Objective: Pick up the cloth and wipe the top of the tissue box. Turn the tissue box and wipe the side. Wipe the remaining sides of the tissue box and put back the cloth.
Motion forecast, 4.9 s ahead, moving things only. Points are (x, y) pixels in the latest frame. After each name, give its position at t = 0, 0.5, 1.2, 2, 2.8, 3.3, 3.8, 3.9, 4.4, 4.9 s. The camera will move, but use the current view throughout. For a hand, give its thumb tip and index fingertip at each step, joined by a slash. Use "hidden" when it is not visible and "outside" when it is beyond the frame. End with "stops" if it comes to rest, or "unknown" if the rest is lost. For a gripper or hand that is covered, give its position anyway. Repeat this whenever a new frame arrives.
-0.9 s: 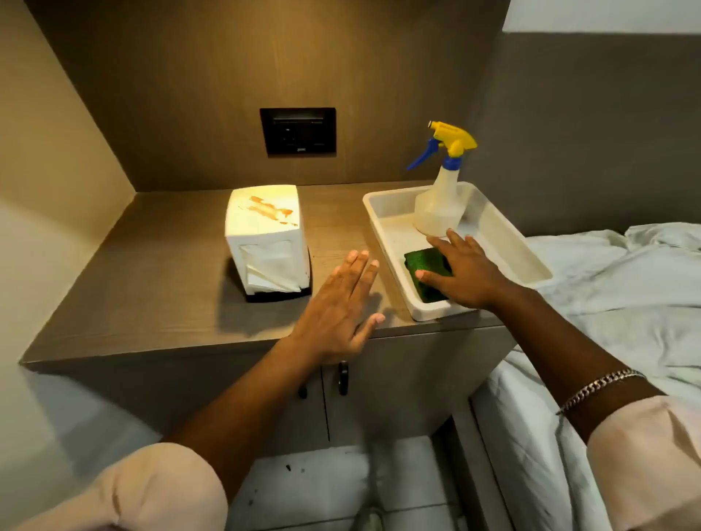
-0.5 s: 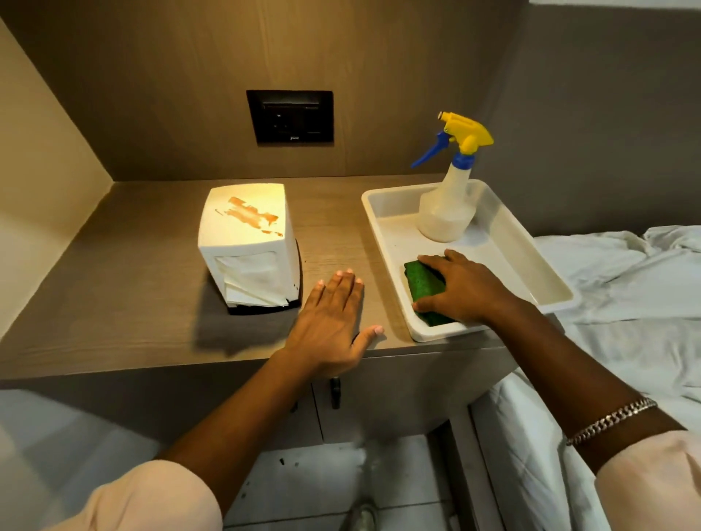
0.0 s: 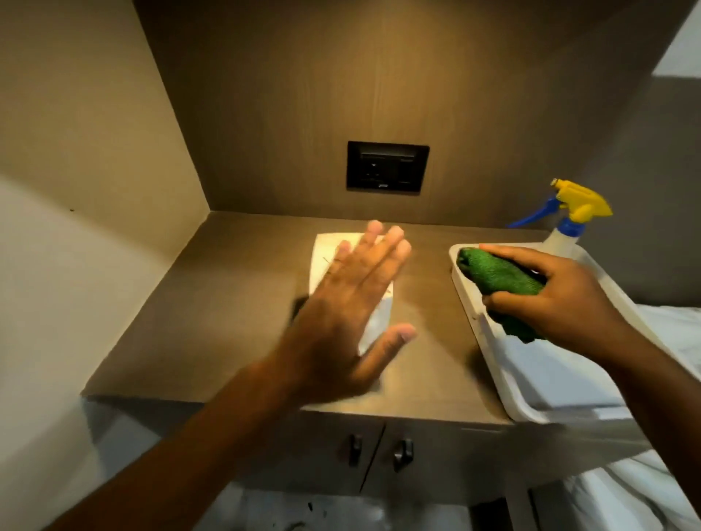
green cloth: (505, 290) (366, 276) (341, 242) (429, 287) (416, 350) (390, 280) (387, 272) (396, 275) (316, 364) (409, 302)
white tissue box: (350, 287) (343, 290) (343, 295) (347, 287) (363, 296) (339, 288) (336, 289) (343, 287) (343, 280) (338, 288)
left hand: (413, 320)/(400, 240) (319, 295)/(331, 216) (315, 302)/(339, 219) (306, 295)/(343, 230) (376, 257)/(399, 226) (369, 254)/(384, 223) (368, 254)/(384, 226) (367, 256)/(384, 224) (368, 231)/(369, 227) (319, 231)/(298, 255)
right hand: (489, 301)/(479, 248) (357, 289)/(359, 241) (332, 241)/(336, 219) (420, 261)/(425, 250) (425, 336)/(435, 318) (392, 276)/(402, 258) (383, 266)/(397, 251) (397, 271)/(407, 259) (315, 345)/(310, 322) (405, 274)/(401, 262)

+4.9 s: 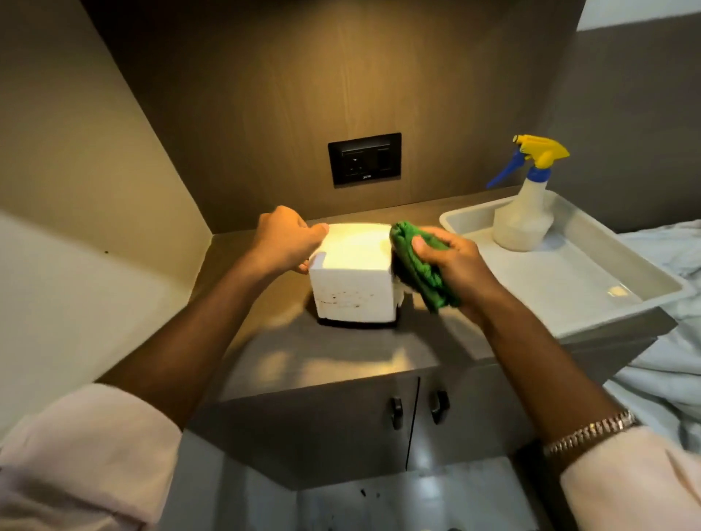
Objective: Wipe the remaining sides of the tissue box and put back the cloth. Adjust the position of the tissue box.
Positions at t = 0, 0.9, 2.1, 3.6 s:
green cloth: (421, 265) (414, 293) (400, 319) (557, 298)
white tissue box: (354, 273) (369, 270) (367, 273) (372, 281)
left hand: (328, 226)/(315, 251) (372, 242)/(388, 223) (374, 240)/(391, 213) (316, 258)/(359, 261)
right hand: (411, 244)/(405, 235) (421, 275)/(430, 259) (409, 304)/(415, 285) (388, 254)/(403, 271)

